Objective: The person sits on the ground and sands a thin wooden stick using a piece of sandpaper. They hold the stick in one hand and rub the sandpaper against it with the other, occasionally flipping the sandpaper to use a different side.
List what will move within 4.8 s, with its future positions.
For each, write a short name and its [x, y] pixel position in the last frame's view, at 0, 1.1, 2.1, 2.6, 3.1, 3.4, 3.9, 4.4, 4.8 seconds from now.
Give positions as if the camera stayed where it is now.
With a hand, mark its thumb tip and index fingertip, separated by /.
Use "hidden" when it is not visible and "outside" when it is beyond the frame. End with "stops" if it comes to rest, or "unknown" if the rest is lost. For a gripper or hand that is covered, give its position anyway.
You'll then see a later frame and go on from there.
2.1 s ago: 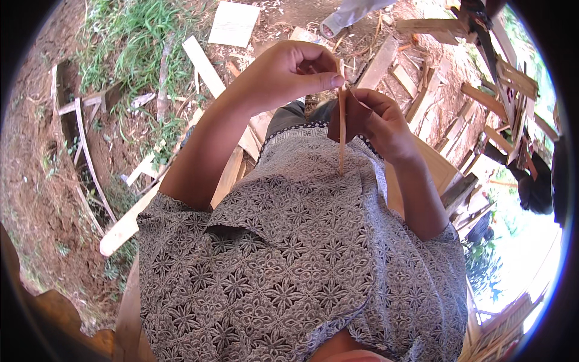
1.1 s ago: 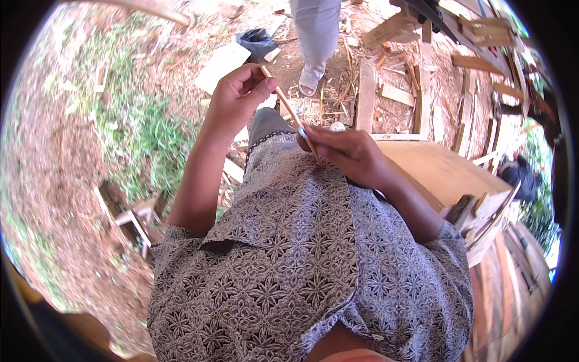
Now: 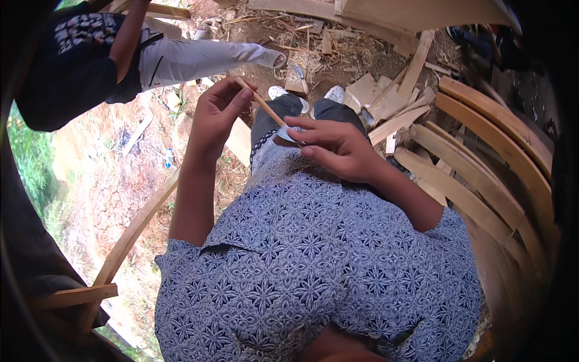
thin wooden stick: [271, 112] [305, 64] [305, 41] [301, 51] [306, 56] [306, 57] [291, 82] [301, 82] [305, 81]
folded blue and maroon sandpaper: [289, 137] [305, 89] [307, 54] [305, 64] [310, 69] [309, 71] [298, 96] [303, 93] [305, 93]
left hand: [252, 89]/[254, 87] [297, 44]/[300, 42] [264, 81]/[267, 90] [291, 43]/[293, 43] [270, 86]/[270, 85] [255, 139]/[255, 139] [261, 82]/[260, 78] [302, 79]/[301, 78] [306, 78]/[305, 74]
right hand: [305, 153]/[291, 130] [309, 82]/[304, 85] [306, 48]/[306, 50] [304, 58]/[303, 60] [308, 64]/[309, 62] [309, 66]/[309, 63] [298, 92]/[299, 88] [303, 88]/[305, 85] [305, 89]/[307, 86]

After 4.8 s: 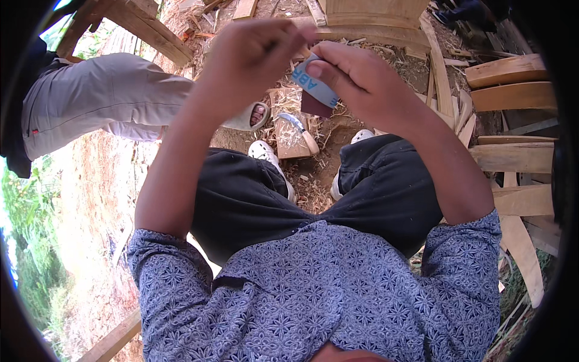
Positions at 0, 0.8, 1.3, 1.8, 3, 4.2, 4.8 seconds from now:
thin wooden stick: [303, 52] [290, 48] [251, 32] [286, 36] [309, 51] [284, 63] [279, 60]
folded blue and maroon sandpaper: [317, 89] [313, 92] [327, 88] [317, 83] [331, 87] [322, 90] [334, 85]
left hand: [304, 36]/[297, 44] [264, 15]/[248, 47] outside/[211, 26] outside/[248, 28] [298, 36]/[293, 32] [251, 56]/[243, 58] [242, 48]/[219, 70]
right hand: [312, 65]/[316, 68] [313, 69]/[315, 72] [322, 72]/[323, 68] [316, 70]/[314, 60] [327, 72]/[320, 58] [332, 75]/[323, 64] [333, 77]/[323, 67]

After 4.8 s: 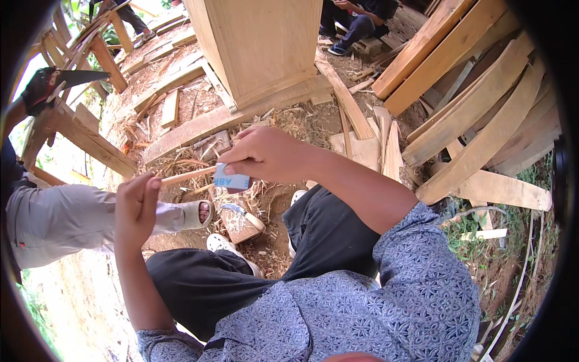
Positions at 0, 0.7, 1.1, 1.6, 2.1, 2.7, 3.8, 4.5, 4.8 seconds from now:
thin wooden stick: [188, 176] [198, 181] [182, 176] [193, 174] [197, 179] [190, 182] [170, 168] [199, 174] [199, 177]
folded blue and maroon sandpaper: [233, 178] [223, 189] [237, 179] [223, 186] [219, 191] [219, 196] [232, 178] [217, 194] [220, 193]
left hand: [162, 175]/[153, 194] [170, 176]/[166, 195] [146, 178]/[150, 199] [169, 176]/[172, 184] [166, 177]/[172, 177] [165, 175]/[165, 191] [131, 171]/[144, 182] [187, 172]/[190, 172] [178, 171]/[182, 184]
right hand: [229, 173]/[221, 168] [223, 181]/[216, 176] [229, 176]/[221, 169] [222, 179]/[217, 171] [218, 180]/[211, 170] [219, 179]/[214, 168] [224, 173]/[218, 159] [216, 179]/[207, 167] [220, 179]/[212, 166]

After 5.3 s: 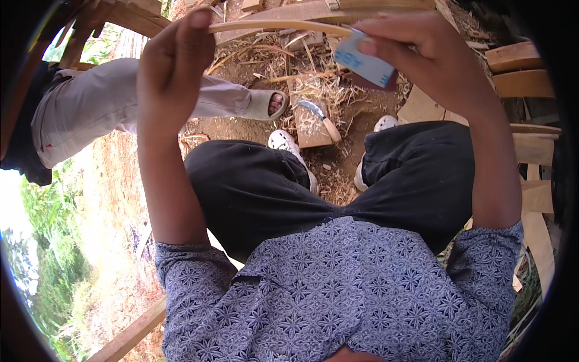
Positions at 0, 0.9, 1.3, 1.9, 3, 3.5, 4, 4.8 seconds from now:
thin wooden stick: [276, 24] [279, 21] [305, 29] [288, 24] [287, 36] [280, 14] [287, 14] [132, 7]
folded blue and maroon sandpaper: [365, 62] [371, 57] [323, 72] [332, 63] [321, 70] [372, 62] [359, 57] [432, 8]
left hand: [214, 19]/[226, 35] [238, 33]/[247, 24] [257, 34]/[265, 30] [219, 15]/[236, 20] [246, 23]/[253, 27] [212, 10]/[233, 11] [222, 11]/[241, 23] [98, 67]/[129, 67]
right hand: [359, 49]/[348, 36] [355, 45]/[342, 29] [342, 44]/[327, 36] [347, 44]/[331, 34] [334, 45]/[322, 38] [354, 45]/[342, 25] [360, 35]/[348, 22] [438, 1]/outside

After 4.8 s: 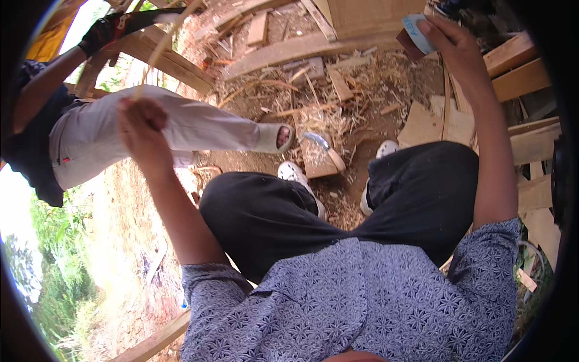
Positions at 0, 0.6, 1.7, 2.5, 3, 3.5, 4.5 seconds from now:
thin wooden stick: [161, 45] [368, 38] [412, 62] [411, 59] [408, 64] [382, 44] [337, 17]
folded blue and maroon sandpaper: [416, 37] [395, 16] [421, 19] [409, 28] [428, 9] [371, 29] outside
left hand: [131, 95]/[158, 100] [284, 74]/[299, 83] [373, 109]/[363, 142] [378, 110]/[366, 128] [374, 107]/[359, 121] [359, 87]/[349, 102] [313, 52]/[305, 67]
right hand: [420, 30]/[414, 22] [424, 14]/[404, 4] [459, 13]/[440, 22] [449, 17]/[428, 10] [463, 7]/[439, 2] [403, 20]/[392, 19] outside/[336, 6]

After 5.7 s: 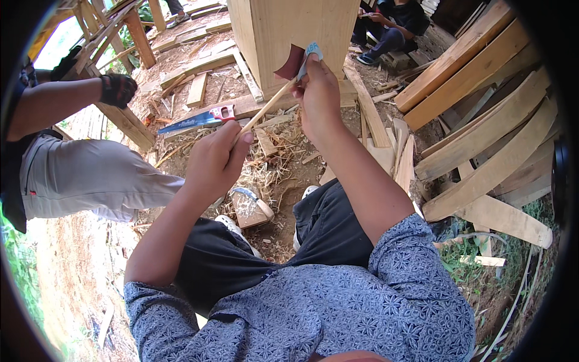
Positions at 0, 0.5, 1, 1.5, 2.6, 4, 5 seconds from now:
thin wooden stick: [271, 102] [278, 102] [267, 83] [271, 88] [281, 104] [271, 89] [283, 103]
folded blue and maroon sandpaper: [299, 62] [308, 54] [256, 93] [261, 99] [285, 79] [252, 101] [263, 112]
left hand: [249, 135]/[238, 143] [254, 130]/[247, 144] [254, 122]/[250, 139] [260, 120]/[253, 133] [260, 141]/[247, 148] [251, 127]/[249, 147] [260, 131]/[252, 148]
right hand: [310, 57]/[294, 64] [308, 56]/[286, 57] [280, 73]/[259, 76] [278, 80]/[255, 82] [301, 67]/[277, 75] [285, 77]/[262, 87] [300, 73]/[278, 84]

